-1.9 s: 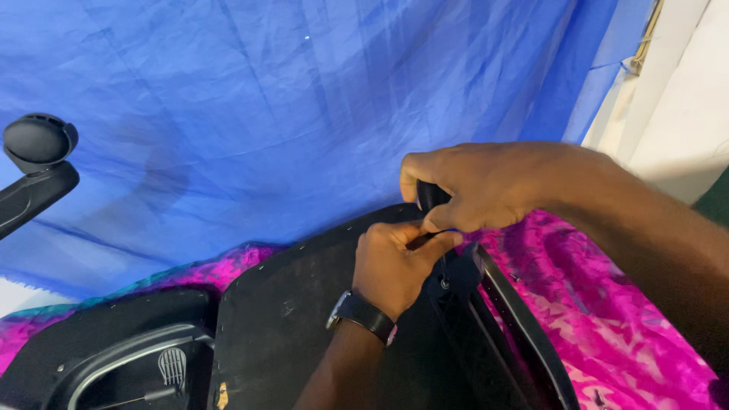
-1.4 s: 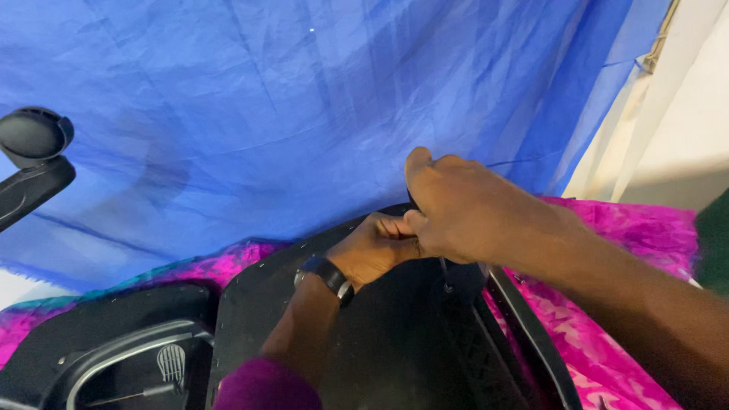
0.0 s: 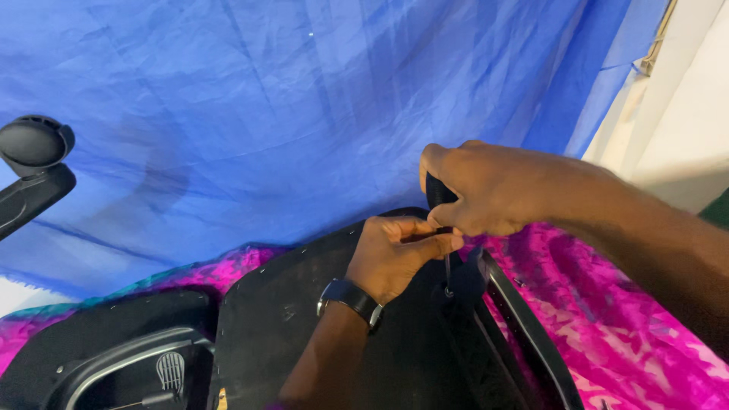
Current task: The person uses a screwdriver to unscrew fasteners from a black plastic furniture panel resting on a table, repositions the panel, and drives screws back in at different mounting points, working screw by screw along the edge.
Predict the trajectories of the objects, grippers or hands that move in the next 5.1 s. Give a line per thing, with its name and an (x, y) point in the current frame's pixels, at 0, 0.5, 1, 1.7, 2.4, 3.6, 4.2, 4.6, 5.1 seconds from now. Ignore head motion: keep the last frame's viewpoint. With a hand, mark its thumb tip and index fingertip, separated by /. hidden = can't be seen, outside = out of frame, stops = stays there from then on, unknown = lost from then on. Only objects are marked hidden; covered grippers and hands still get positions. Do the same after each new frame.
black-handled screwdriver: (443, 225) (462, 230) (441, 224) (449, 224) (449, 225) (462, 227) (456, 235) (435, 233) (449, 233)
left hand: (454, 245)/(451, 233) (458, 241)/(467, 231) (461, 236)/(442, 231) (457, 245)/(468, 242) (467, 243)/(454, 231) (454, 244)/(465, 235) (452, 258)/(463, 244) (453, 251)/(453, 237) (463, 248)/(473, 237)
right hand: (436, 221)/(451, 192) (452, 208)/(492, 202) (437, 227)/(445, 191) (439, 216)/(474, 184) (434, 229)/(458, 204) (446, 204)/(486, 198) (465, 246)/(460, 224) (425, 235)/(446, 225) (431, 216)/(465, 224)

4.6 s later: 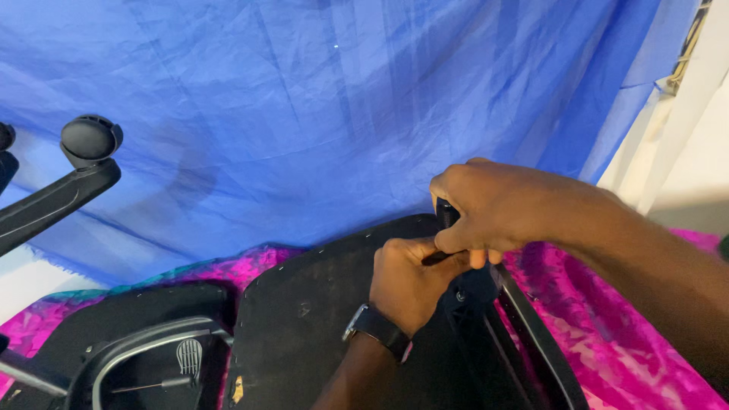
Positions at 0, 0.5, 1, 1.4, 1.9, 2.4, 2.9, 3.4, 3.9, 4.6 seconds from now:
black-handled screwdriver: (451, 239) (465, 240) (477, 232) (469, 231) (436, 244) (472, 237) (446, 237) (466, 234) (454, 231) (453, 239)
left hand: (468, 258)/(469, 245) (478, 256)/(488, 246) (475, 252)/(490, 242) (477, 246)/(488, 244) (459, 259)/(449, 262) (466, 244)/(469, 228) (455, 250)/(447, 240) (483, 249)/(465, 244) (472, 245)/(460, 238) (458, 259)/(459, 247)
right hand: (441, 241)/(462, 232) (448, 223)/(481, 232) (471, 229)/(470, 205) (445, 198)/(487, 192) (407, 233)/(423, 218) (443, 199)/(500, 229) (421, 225)/(446, 211) (428, 207)/(495, 228) (426, 213)/(456, 207) (439, 243)/(452, 229)

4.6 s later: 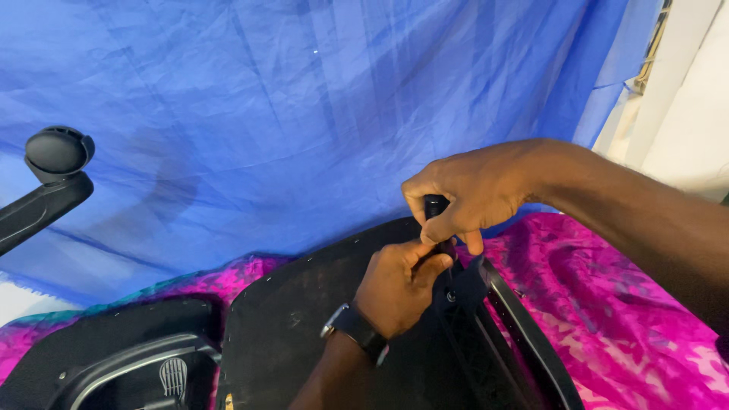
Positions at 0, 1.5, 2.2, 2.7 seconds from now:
left hand: (447, 259)/(448, 248) (465, 250)/(452, 251) (450, 249)/(466, 241) (451, 258)/(446, 245)
right hand: (427, 245)/(440, 229) (432, 247)/(441, 234) (431, 210)/(463, 225) (429, 239)/(469, 241)

